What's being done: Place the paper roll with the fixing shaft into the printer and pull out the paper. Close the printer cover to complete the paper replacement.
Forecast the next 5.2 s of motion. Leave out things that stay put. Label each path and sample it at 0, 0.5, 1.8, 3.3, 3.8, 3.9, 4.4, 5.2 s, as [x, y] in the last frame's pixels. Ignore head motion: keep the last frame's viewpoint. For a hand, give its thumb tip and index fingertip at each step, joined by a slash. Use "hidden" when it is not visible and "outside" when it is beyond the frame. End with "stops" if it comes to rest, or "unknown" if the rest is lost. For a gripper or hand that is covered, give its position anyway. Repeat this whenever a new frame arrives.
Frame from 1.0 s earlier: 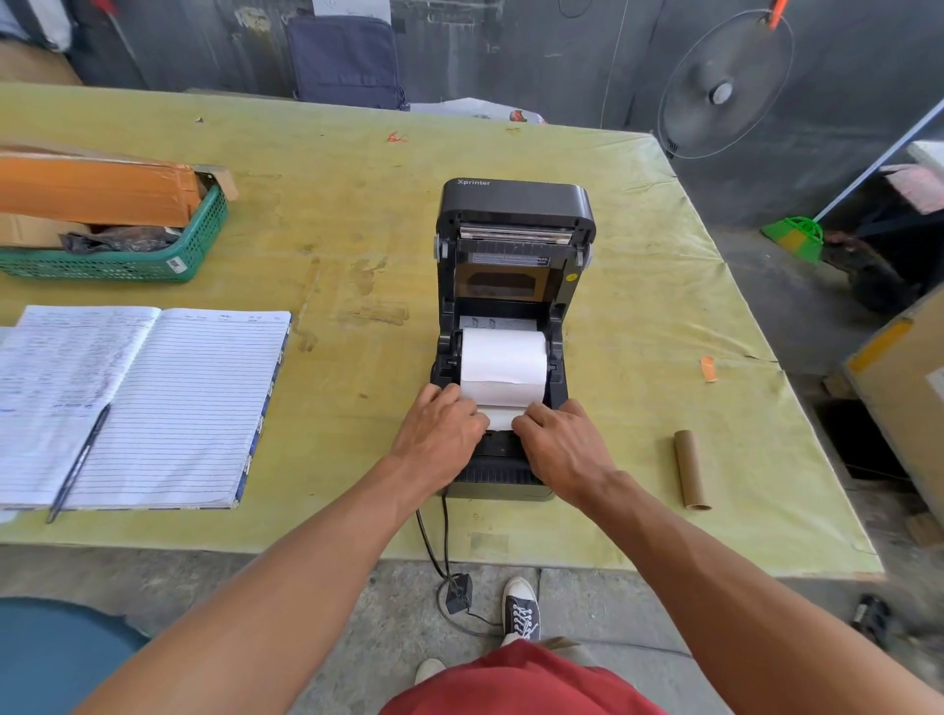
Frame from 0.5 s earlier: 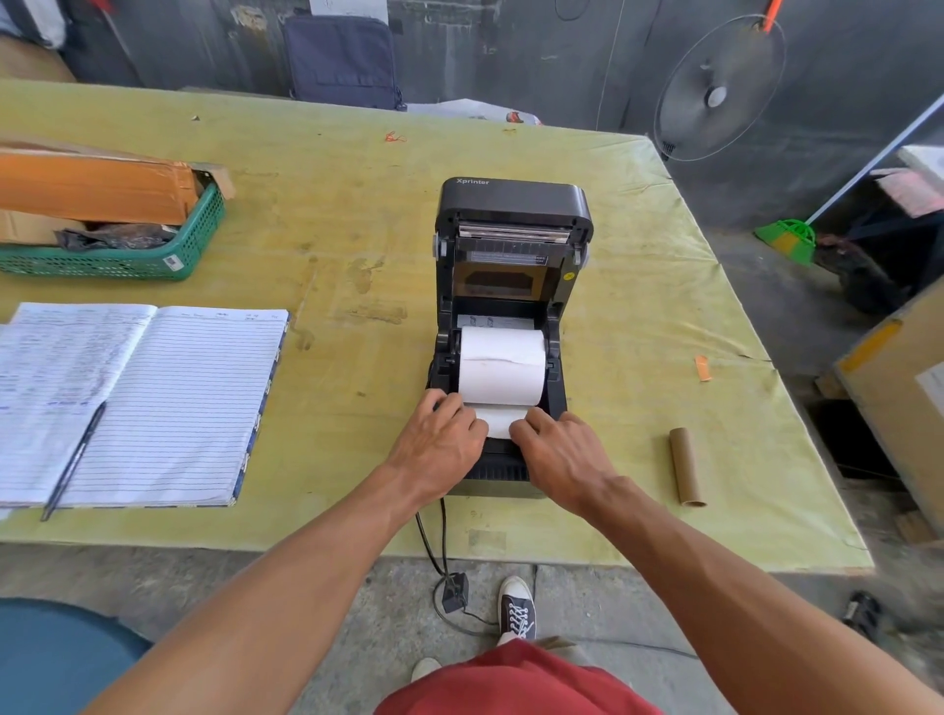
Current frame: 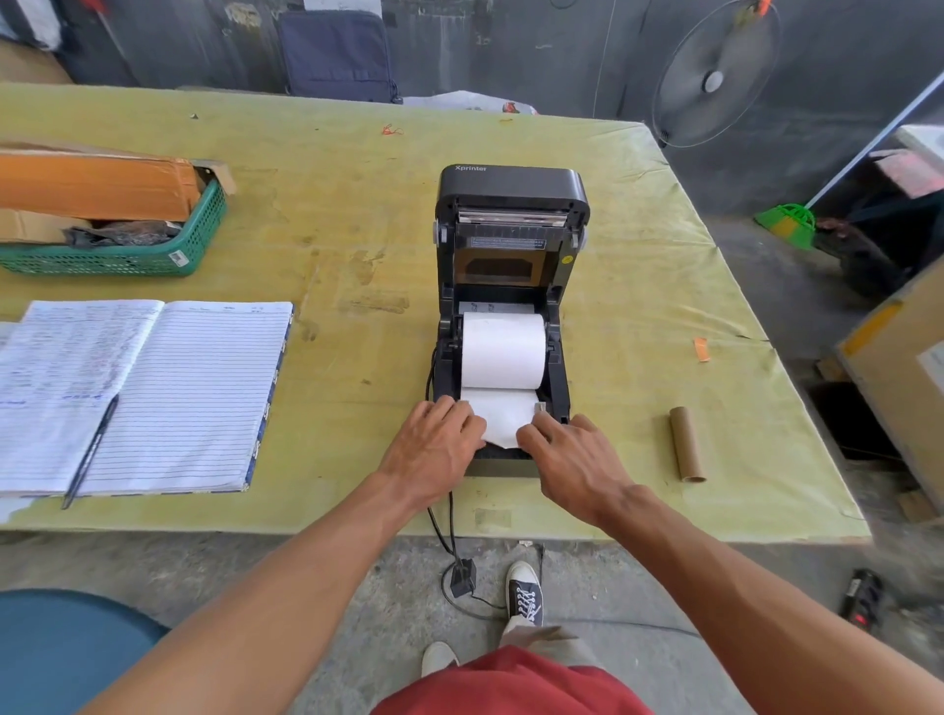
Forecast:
black label printer with hinged cover: [509, 254] [509, 254] [509, 254] [509, 240] [509, 241] [509, 245] [505, 340] [505, 374]
left hand: [475, 438]/[471, 438] [442, 478]/[471, 467] [477, 459]/[463, 488] [452, 161]/[430, 173] [465, 178]/[447, 219] [466, 188]/[440, 229] [460, 338]/[437, 385] [438, 415]/[434, 439]
right hand: [555, 456]/[535, 448] [539, 468]/[543, 463] [537, 460]/[526, 443] [575, 187]/[577, 217] [575, 180]/[572, 220] [581, 192]/[574, 229] [590, 318]/[582, 362] [573, 413]/[579, 425]

